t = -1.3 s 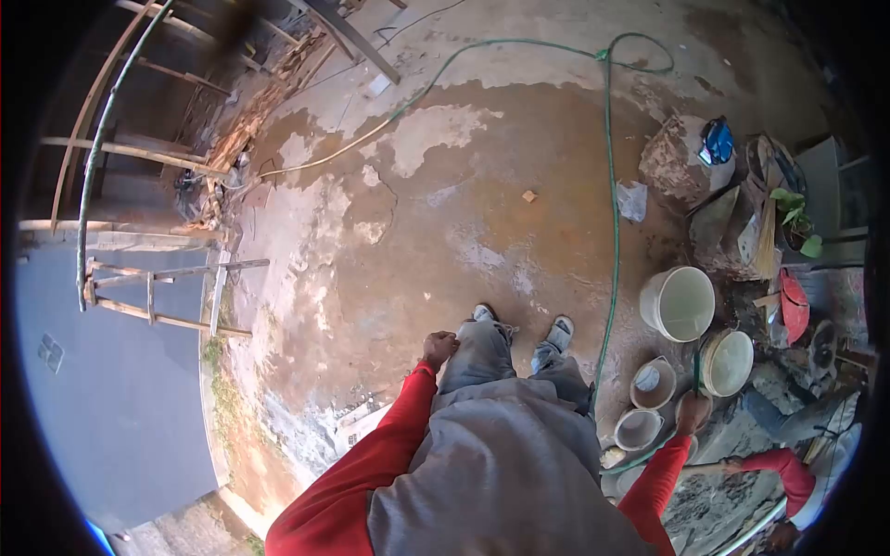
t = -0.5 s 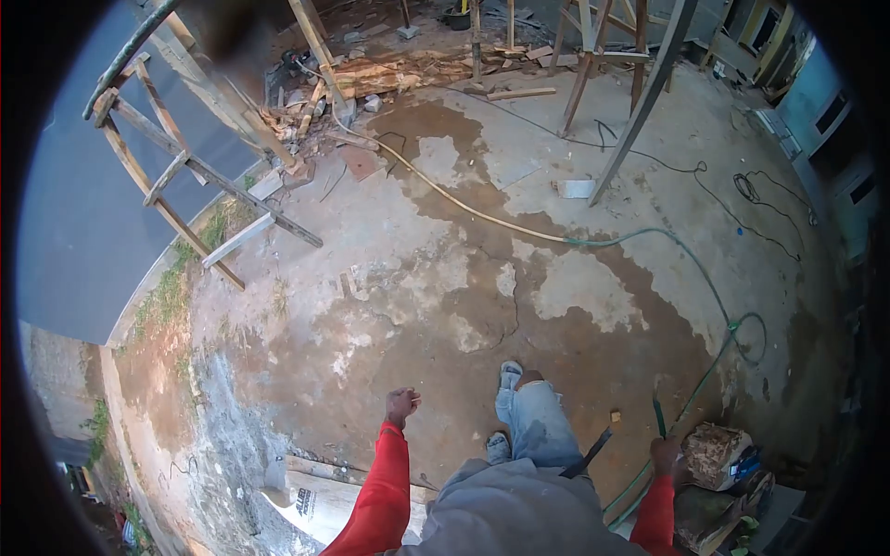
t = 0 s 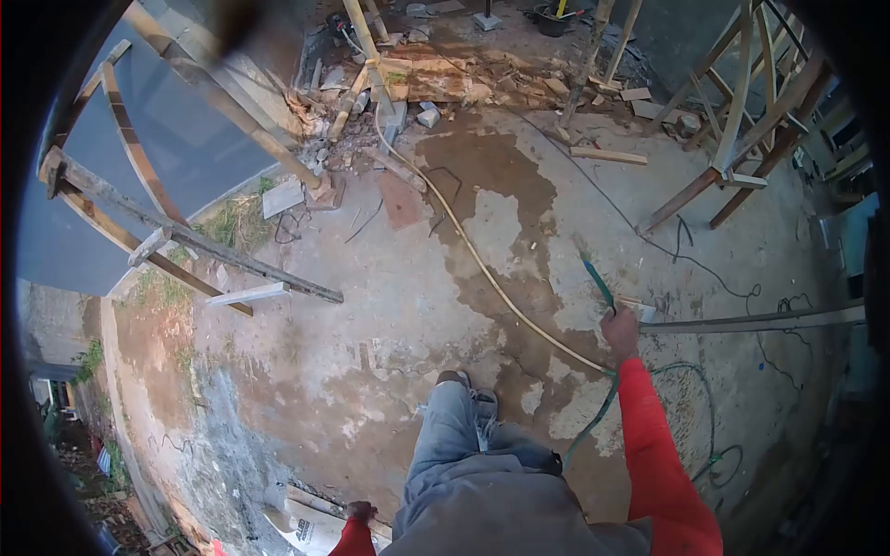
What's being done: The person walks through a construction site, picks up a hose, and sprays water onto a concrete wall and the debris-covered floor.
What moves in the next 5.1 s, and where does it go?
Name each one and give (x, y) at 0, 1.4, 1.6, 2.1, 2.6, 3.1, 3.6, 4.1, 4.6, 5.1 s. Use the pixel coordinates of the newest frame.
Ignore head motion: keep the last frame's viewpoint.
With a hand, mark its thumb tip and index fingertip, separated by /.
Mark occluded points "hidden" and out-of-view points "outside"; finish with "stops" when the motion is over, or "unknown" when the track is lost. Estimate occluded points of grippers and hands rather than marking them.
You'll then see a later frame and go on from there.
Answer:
long green garden hose: (602, 410) outside outside outside outside outside outside outside outside outside
short green hose nozzle with blue connector: (580, 247) hidden hidden hidden hidden outside outside outside outside outside
left hand: (375, 498)/(375, 503) outside outside outside outside outside outside outside outside outside
right hand: (612, 309)/(616, 307) outside outside outside outside outside outside outside outside outside

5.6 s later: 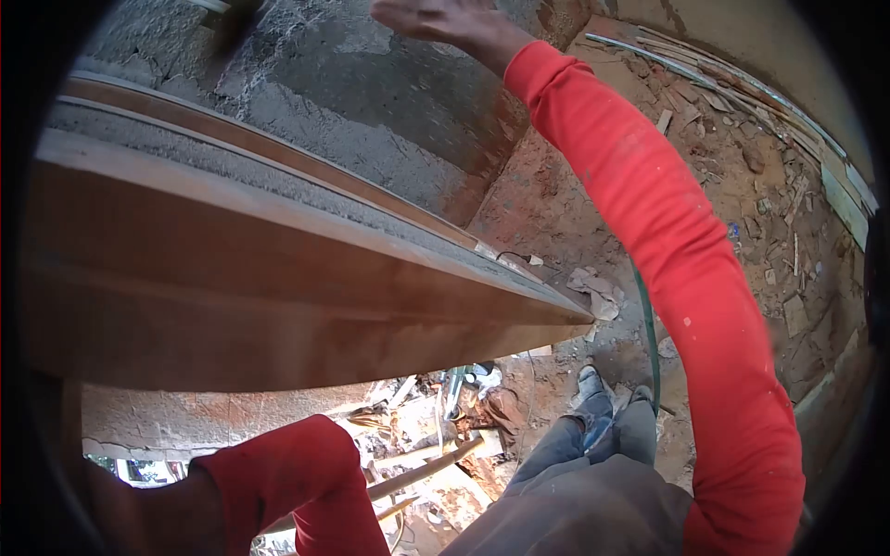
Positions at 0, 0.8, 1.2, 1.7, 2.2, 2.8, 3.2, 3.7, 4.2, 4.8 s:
long green garden hose: (651, 334) (564, 252) (620, 273) (693, 303) (776, 306) (746, 281) (723, 286) (749, 251) (717, 311) (652, 329)
short green hose nozzle with blue connector: (400, 31) (398, 67) (449, 52) (541, 37) (660, 42) (631, 68) (621, 106) (707, 143) (754, 171) (702, 367)
right hand: outside/(410, 8) (387, 67)/(408, 91) unknown

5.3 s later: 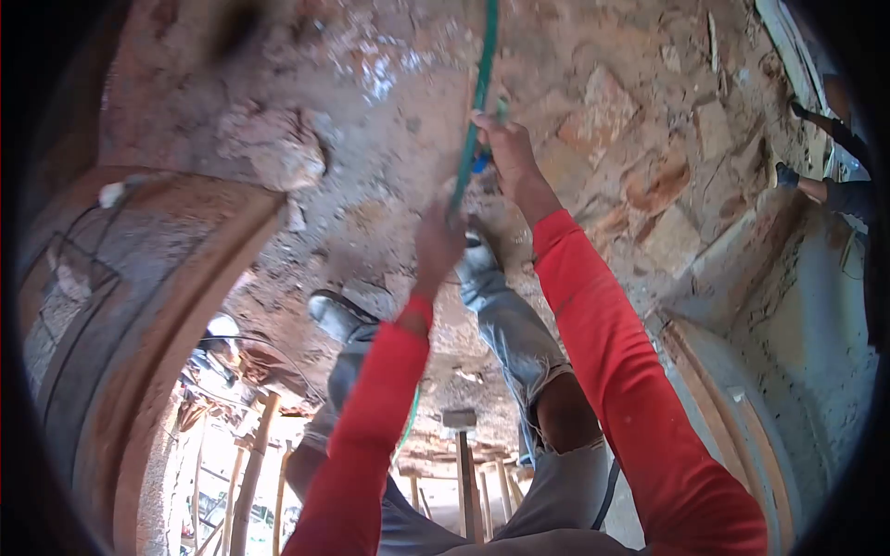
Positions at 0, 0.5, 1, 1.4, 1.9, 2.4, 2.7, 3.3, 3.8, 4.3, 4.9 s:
long green garden hose: (473, 132) (308, 27) hidden hidden hidden hidden hidden hidden hidden hidden hidden
short green hose nozzle with blue connector: (489, 136) outside hidden hidden hidden hidden hidden hidden hidden hidden hidden
right hand: (481, 116)/(482, 134) outside unknown

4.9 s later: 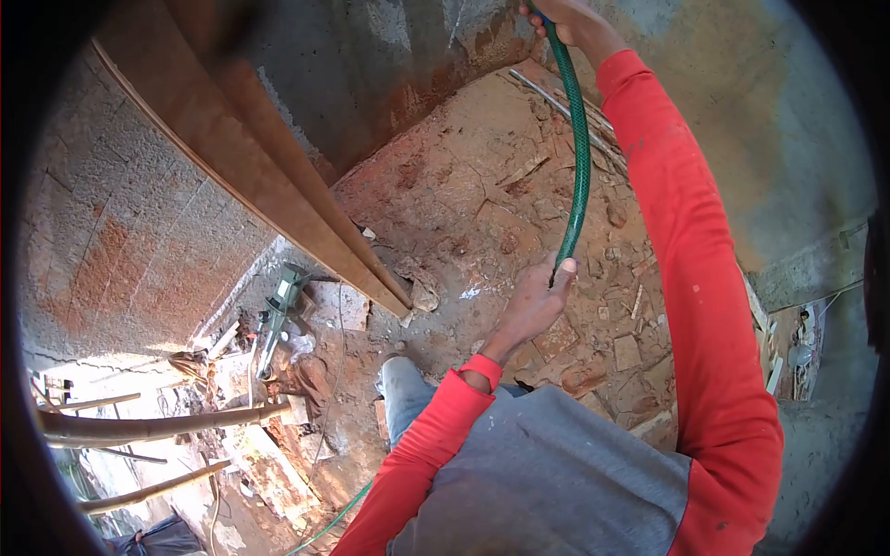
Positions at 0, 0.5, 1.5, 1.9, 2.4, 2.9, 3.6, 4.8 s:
long green garden hose: (583, 160) (545, 156) (607, 156) (596, 139) (583, 134) (573, 133) (628, 167) (639, 208)
left hand: (573, 261)/(565, 270) (446, 242)/(439, 220) (545, 282)/(538, 294) (532, 278)/(531, 285) (523, 278)/(524, 282) (523, 273)/(527, 273) (558, 292)/(554, 304) (569, 311)/(559, 322)

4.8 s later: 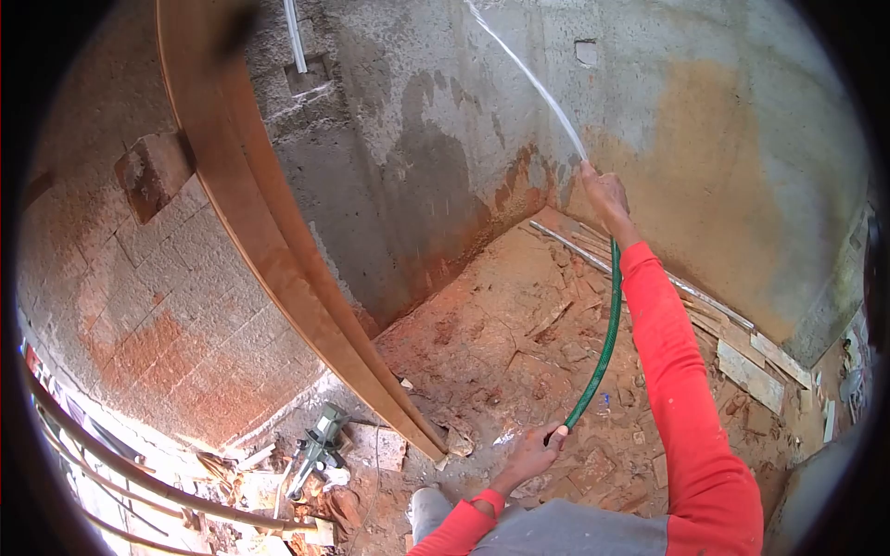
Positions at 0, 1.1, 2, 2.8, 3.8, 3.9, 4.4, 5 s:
long green garden hose: (612, 334) (653, 355) (650, 322) (640, 321) (648, 339) (648, 339) (650, 335) (642, 320)
left hand: (565, 429)/(560, 441) (589, 439)/(582, 448) (588, 420)/(585, 431) (581, 420)/(581, 430) (584, 427)/(579, 440) (585, 427)/(579, 441) (586, 425)/(580, 439) (581, 419)/(579, 432)
right hand: (583, 160)/(593, 194) (654, 185)/(660, 213) (664, 126)/(662, 164) (642, 123)/(643, 159) (643, 159)/(651, 186) (644, 161)/(652, 187) (647, 153)/(654, 180) (646, 122)/(651, 160)

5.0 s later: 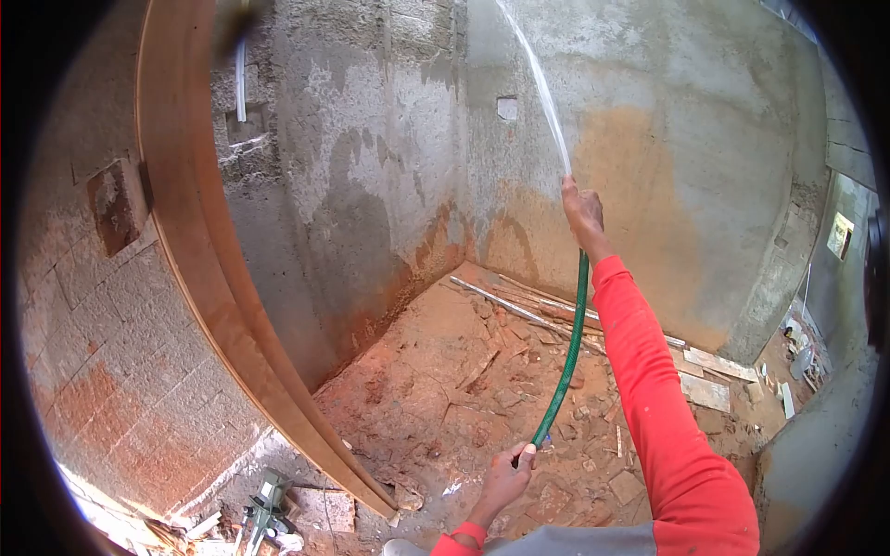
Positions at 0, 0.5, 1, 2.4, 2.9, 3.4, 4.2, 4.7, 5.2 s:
long green garden hose: (574, 350) (559, 347) (564, 346) (555, 352) (558, 357) (569, 369) (578, 376) (574, 371) (559, 373)
right hand: (565, 175)/(570, 208) (538, 162)/(544, 193) (547, 157)/(551, 189) (522, 171)/(531, 201) (525, 189)/(537, 220) (529, 212)/(544, 238) (541, 222)/(554, 243) (525, 221)/(539, 245) (494, 218)/(511, 245)

